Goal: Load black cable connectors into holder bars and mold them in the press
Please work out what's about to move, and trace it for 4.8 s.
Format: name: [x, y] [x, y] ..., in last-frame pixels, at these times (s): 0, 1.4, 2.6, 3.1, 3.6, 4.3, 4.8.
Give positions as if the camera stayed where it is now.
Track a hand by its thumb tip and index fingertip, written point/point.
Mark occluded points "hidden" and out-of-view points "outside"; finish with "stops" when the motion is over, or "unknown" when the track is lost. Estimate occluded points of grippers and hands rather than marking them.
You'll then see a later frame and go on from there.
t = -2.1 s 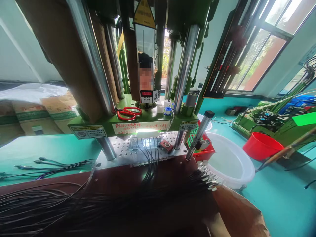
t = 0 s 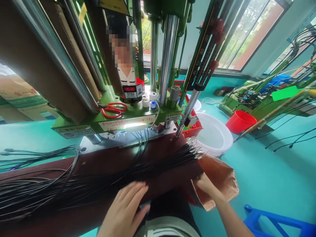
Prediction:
small bunch of black cables with metal connectors: hidden [175, 167] [184, 153] [169, 174] [171, 171] [170, 179] [158, 165]
right hand: [194, 177]/[188, 170] [186, 149]/[179, 148] [175, 158]/[165, 165] [153, 154]/[140, 151] [156, 152]/[157, 157] [161, 167]/[150, 165] [151, 150]/[143, 149]

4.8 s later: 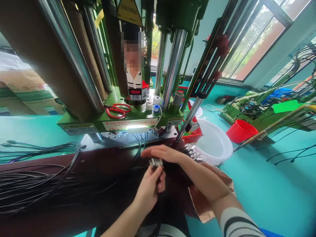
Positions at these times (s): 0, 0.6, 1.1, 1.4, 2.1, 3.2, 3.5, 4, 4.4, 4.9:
small bunch of black cables with metal connectors: [157, 169] [146, 169] [168, 175] [168, 176] [166, 173] [161, 172] [160, 172] [152, 167] [156, 168] [155, 168]
dark slotted metal holder bar: hidden [160, 152] [173, 157] [171, 157] [172, 159] [169, 157] [169, 157] [169, 158] [167, 159] [166, 161]
left hand: [163, 166]/[160, 170] [154, 161]/[151, 167] [179, 173]/[172, 177] [179, 175]/[172, 178] [176, 169]/[170, 174] [169, 166]/[166, 171] [171, 168]/[166, 172] [158, 158]/[156, 162] [165, 164]/[161, 166] [164, 165]/[160, 168]
right hand: [151, 153]/[143, 151] [172, 160]/[172, 161] [180, 165]/[172, 164] [178, 168]/[170, 165] [180, 168]/[173, 161] [177, 169]/[171, 162] [177, 170]/[171, 163] [177, 170]/[171, 162] [176, 171]/[169, 163] [175, 173]/[168, 164]

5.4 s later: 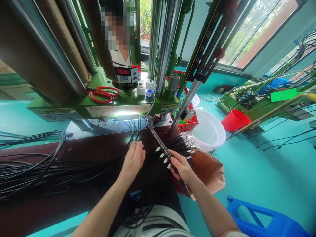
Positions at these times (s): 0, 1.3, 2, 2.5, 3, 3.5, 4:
small bunch of black cables with metal connectors: [151, 165] [151, 172] [158, 164] hidden hidden hidden hidden
dark slotted metal holder bar: [163, 148] [157, 152] [166, 151] hidden hidden hidden hidden
left hand: [144, 143]/[144, 150] [148, 149]/[140, 163] [147, 154]/[147, 153] outside/[6, 190] outside outside outside

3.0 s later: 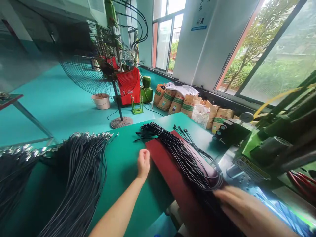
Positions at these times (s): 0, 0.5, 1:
large bundle of black cables: [178, 151] [167, 136] [166, 132]

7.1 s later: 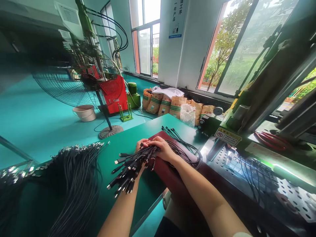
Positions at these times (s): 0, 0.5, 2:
large bundle of black cables: [143, 157] [145, 150] [140, 139]
left hand: [149, 145]/[146, 143] [154, 145]/[149, 144] [141, 135]/[138, 131]
right hand: [150, 150]/[146, 146] [154, 140]/[152, 138] [149, 130]/[147, 127]

